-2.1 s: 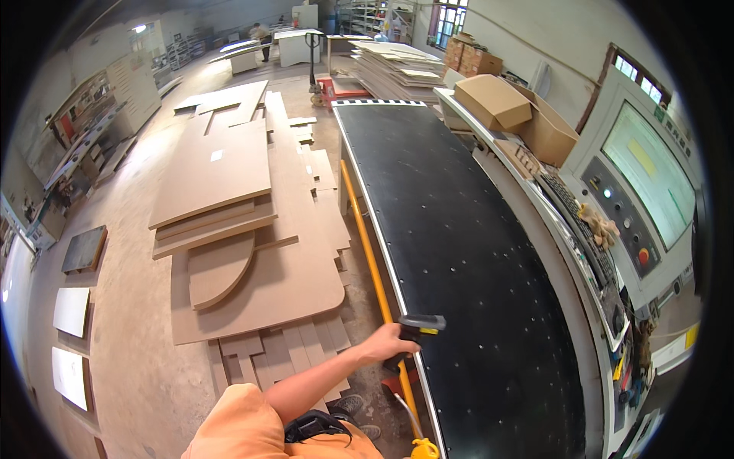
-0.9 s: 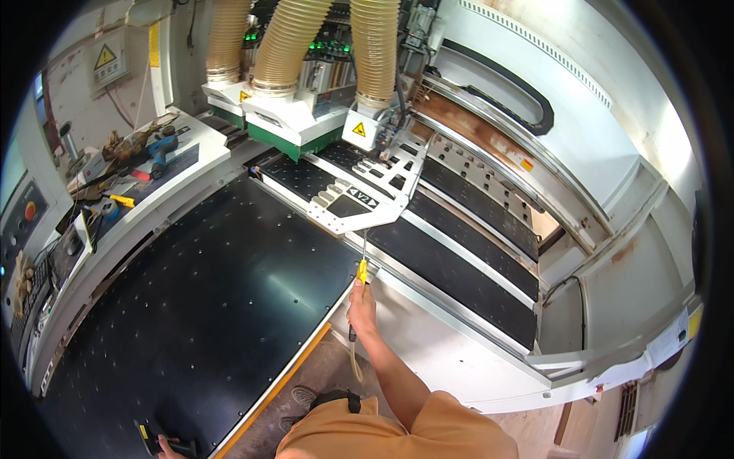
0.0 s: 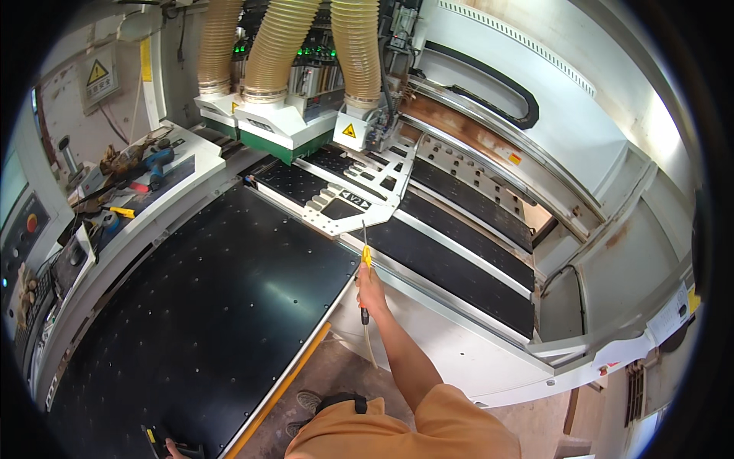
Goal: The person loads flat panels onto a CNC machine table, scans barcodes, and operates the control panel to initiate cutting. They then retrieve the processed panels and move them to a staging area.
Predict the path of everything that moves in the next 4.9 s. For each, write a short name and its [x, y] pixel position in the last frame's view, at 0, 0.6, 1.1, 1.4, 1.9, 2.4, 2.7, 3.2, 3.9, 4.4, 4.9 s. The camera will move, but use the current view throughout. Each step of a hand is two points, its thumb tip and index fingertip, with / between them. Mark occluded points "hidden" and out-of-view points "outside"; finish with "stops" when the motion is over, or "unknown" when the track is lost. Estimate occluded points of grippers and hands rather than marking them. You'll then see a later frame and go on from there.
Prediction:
black handheld barcode scanner: [164, 443] [169, 445] [170, 442] [171, 443] [175, 442] [172, 444] [168, 393] [152, 335] [209, 423] outside outside
yellow air blow gun: [366, 257] [351, 201] [344, 200] [336, 202] [330, 209] [322, 207] [358, 235] [310, 377] hidden hidden hidden
long brown panel with notched corner: hidden [338, 142] [338, 142] [338, 142] [338, 142] [338, 142] [338, 142] [338, 142] [179, 334] [235, 432] outside
left hand: [167, 439]/[169, 438] [165, 438]/[181, 445] [166, 437]/[180, 443] [167, 437]/[181, 443] [172, 437]/[181, 442] [169, 440]/[179, 443] [170, 391]/[180, 397] [155, 331]/[159, 335] [220, 420]/[213, 414] outside outside
right hand: [365, 263]/[361, 278] [346, 202]/[349, 219] [339, 202]/[345, 217] [331, 202]/[338, 220] [324, 211]/[332, 228] [317, 209]/[325, 226] [351, 238]/[350, 252] [321, 345]/[318, 347] [278, 241]/[279, 221] [265, 271]/[273, 258] outside/[292, 446]

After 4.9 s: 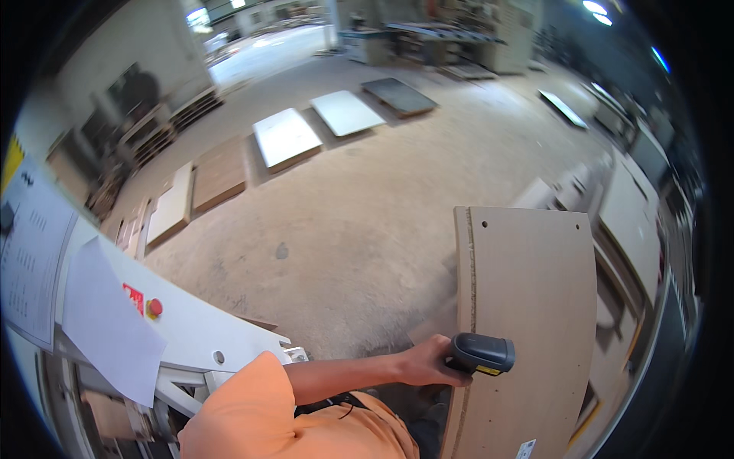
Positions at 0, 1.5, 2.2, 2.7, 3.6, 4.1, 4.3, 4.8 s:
black handheld barcode scanner: [477, 355] [157, 245] [107, 278] [92, 307] [79, 291] hidden hidden hidden
long brown panel with notched corner: [525, 344] [176, 209] [121, 238] [107, 259] [92, 274] [101, 265] [103, 261] [104, 253]
left hand: [462, 384]/[467, 372] [161, 241]/[160, 245] [108, 274]/[109, 280] [91, 305]/[94, 308] [79, 290]/[81, 291] [73, 319]/[74, 322] stops
right hand: outside [272, 154]/[281, 163] [160, 174]/[164, 179] [116, 216]/[119, 221] [84, 257]/[85, 257] [92, 271]/[93, 271] [91, 267]/[93, 267] [94, 298]/[96, 298]

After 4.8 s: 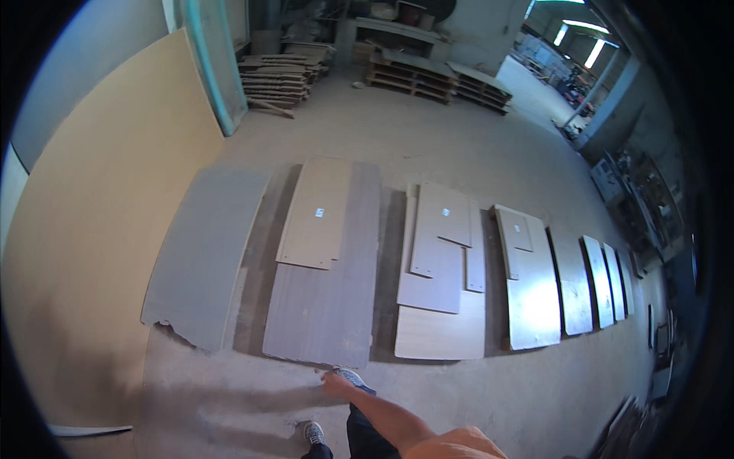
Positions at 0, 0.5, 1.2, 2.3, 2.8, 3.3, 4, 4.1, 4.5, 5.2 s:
black handheld barcode scanner: hidden hidden [469, 403] [594, 386] [626, 408] [625, 423] hidden hidden hidden hidden
L-shaped brown panel: outside outside outside outside outside outside outside outside [594, 443] [626, 400]
left hand: outside [326, 449]/[317, 443] [468, 415]/[459, 403] [593, 391]/[590, 388] [625, 409]/[624, 408] [625, 424]/[624, 422] unknown
right hand: [321, 383]/[323, 381] [439, 454]/[437, 452] outside [585, 458]/outside [590, 457]/[588, 457] [605, 458]/outside outside outside [615, 424]/[612, 423] [642, 394]/[640, 394]

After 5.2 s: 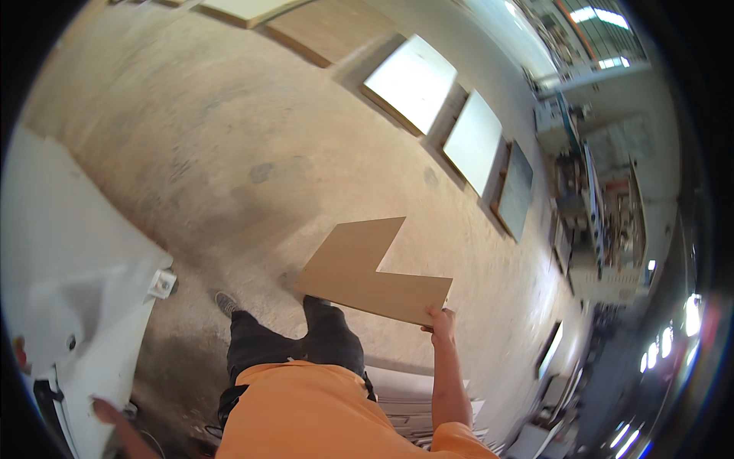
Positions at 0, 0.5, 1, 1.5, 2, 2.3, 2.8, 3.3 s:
L-shaped brown panel: [365, 275] [411, 294] [476, 326] [540, 300] [555, 272] [561, 271] [573, 234] [573, 189]
left hand: [93, 393]/[99, 398] [415, 274]/[400, 279] [471, 312]/[467, 312] [543, 293]/[541, 293] [563, 276]/[562, 275] [571, 278]/[569, 278] [583, 239]/[581, 238] [576, 188]/[574, 189]
right hand: [428, 305]/[427, 307] [459, 335]/[457, 340] [512, 351]/[514, 348] [538, 341]/[542, 337] [557, 302]/[549, 305] [564, 299]/[557, 303] [578, 263]/[573, 267] [585, 212]/[584, 217]

